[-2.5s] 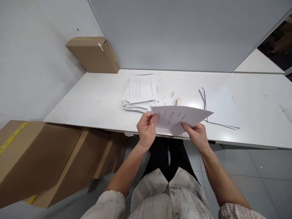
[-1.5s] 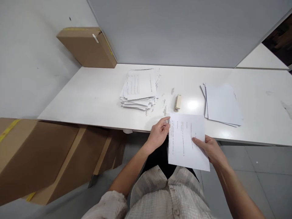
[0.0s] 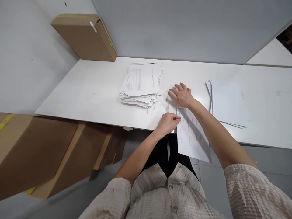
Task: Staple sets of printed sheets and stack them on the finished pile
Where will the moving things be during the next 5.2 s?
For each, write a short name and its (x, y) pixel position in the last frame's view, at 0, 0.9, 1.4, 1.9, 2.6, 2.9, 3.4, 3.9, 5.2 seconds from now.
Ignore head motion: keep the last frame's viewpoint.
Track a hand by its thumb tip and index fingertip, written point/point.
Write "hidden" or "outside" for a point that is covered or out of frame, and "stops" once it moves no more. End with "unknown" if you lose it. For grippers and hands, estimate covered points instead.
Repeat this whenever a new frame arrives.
set of printed sheets with text lines: (193, 134) (191, 134) (187, 151) (206, 128) (229, 100) (232, 106) stops
set of printed sheets with a table: (141, 80) (141, 80) (141, 80) (141, 80) (141, 79) (141, 82) (141, 83) (143, 95) (173, 131)
left hand: (179, 120)/(181, 120) (179, 120)/(181, 121) (177, 135)/(181, 135) (177, 131)/(182, 127) (143, 97)/(144, 93) (139, 93)/(143, 94) (139, 92)/(140, 93) (143, 102)/(143, 104) (151, 111)/(153, 111)
right hand: (169, 92)/(170, 91) (173, 88)/(170, 89) (207, 144)/(206, 147) unknown

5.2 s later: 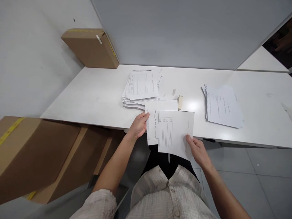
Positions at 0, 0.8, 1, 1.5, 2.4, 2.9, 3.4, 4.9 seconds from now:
set of printed sheets with a table: (172, 130) (175, 126) (183, 114) (178, 122) (182, 104) (186, 120) (190, 138) (191, 136)
left hand: (151, 113)/(154, 113) (162, 119)/(163, 114) (163, 116)/(167, 111) (162, 113)/(165, 110) (164, 99)/(168, 98) (166, 112)/(161, 99) (178, 123)/(180, 122) (178, 121)/(180, 121)
right hand: (186, 136)/(187, 147) (188, 132)/(191, 136) (197, 124)/(198, 118) (191, 119)/(191, 114) (195, 105)/(196, 105) (199, 117)/(199, 116) (199, 127)/(198, 127) (171, 98)/(171, 95)

